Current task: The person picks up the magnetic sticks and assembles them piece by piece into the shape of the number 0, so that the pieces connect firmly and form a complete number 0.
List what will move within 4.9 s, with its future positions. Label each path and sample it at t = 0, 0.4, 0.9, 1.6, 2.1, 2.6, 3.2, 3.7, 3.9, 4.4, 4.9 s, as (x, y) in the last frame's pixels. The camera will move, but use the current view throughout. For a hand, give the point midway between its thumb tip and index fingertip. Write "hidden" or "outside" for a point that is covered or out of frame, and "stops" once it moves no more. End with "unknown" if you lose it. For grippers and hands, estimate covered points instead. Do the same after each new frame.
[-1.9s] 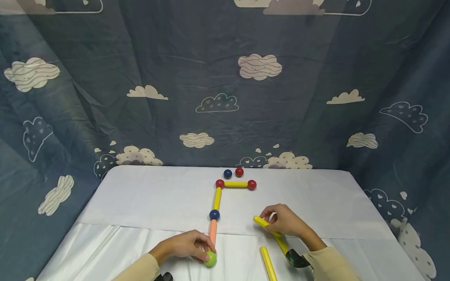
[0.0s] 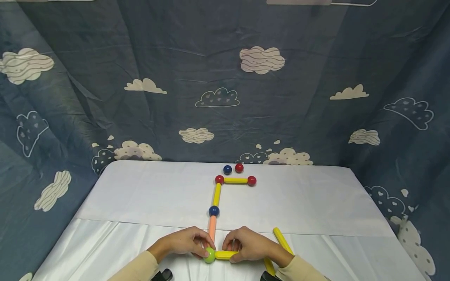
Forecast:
red magnetic ball: (239, 168) (239, 168) (239, 168) (239, 168) (239, 167) (243, 162) (254, 181) (259, 202) (258, 213) (256, 243) (258, 253)
right hand: (233, 253) (235, 245) (246, 195) (246, 166) (242, 169) (246, 165) (257, 177) (261, 199) (260, 211) (258, 242) (261, 254)

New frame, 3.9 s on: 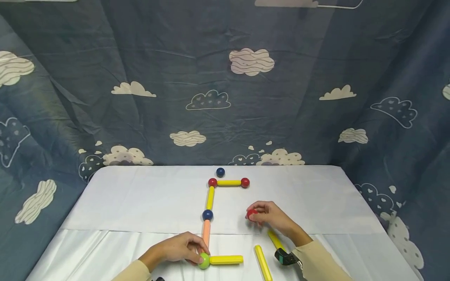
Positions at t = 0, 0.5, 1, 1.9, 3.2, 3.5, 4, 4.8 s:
yellow magnetic stick: (264, 264) (264, 264) (264, 264) (264, 264) (264, 264) (264, 264) (264, 256) (249, 235)
red magnetic ball: (252, 215) (250, 246) (252, 256) (249, 257) stops
right hand: (254, 213) (252, 245) (256, 257) (253, 257) (260, 251) (261, 252) (261, 243) (250, 222)

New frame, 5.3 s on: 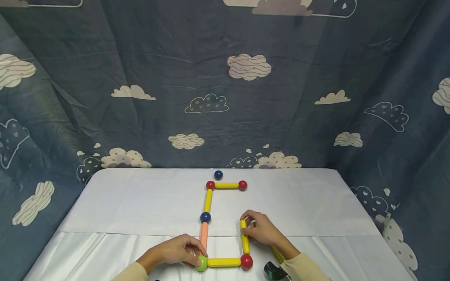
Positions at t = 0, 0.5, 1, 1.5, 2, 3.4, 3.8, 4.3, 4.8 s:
blue magnetic ball: (218, 175) (218, 175) (218, 175) (218, 175) (218, 175) (220, 175) (220, 175) (221, 176) (232, 175)
left hand: (210, 258) (211, 258) (211, 258) (210, 258) (210, 257) (251, 256) (254, 257) stops
right hand: (246, 225) (247, 226) (249, 223) (246, 200) (229, 174) (225, 174) (225, 175) (225, 174) (236, 174)

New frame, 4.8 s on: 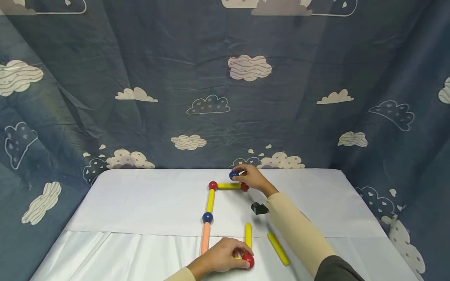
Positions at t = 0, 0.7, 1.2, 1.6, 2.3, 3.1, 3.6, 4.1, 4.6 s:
yellow magnetic stick: (278, 249) (278, 249) (278, 249) (278, 249) (278, 249) (278, 249) (278, 248) (269, 226) (250, 199)
blue magnetic ball: (234, 176) (250, 208) (250, 216) (248, 217) stops
right hand: (238, 175) (253, 203) (253, 211) (250, 212) (248, 213) (271, 229) (275, 238) (270, 215) (257, 191)

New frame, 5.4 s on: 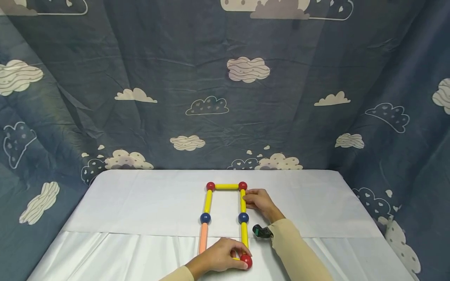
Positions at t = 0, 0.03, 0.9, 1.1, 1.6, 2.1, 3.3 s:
left hand: (255, 259) (255, 259) (213, 217) (209, 215) (214, 215) stops

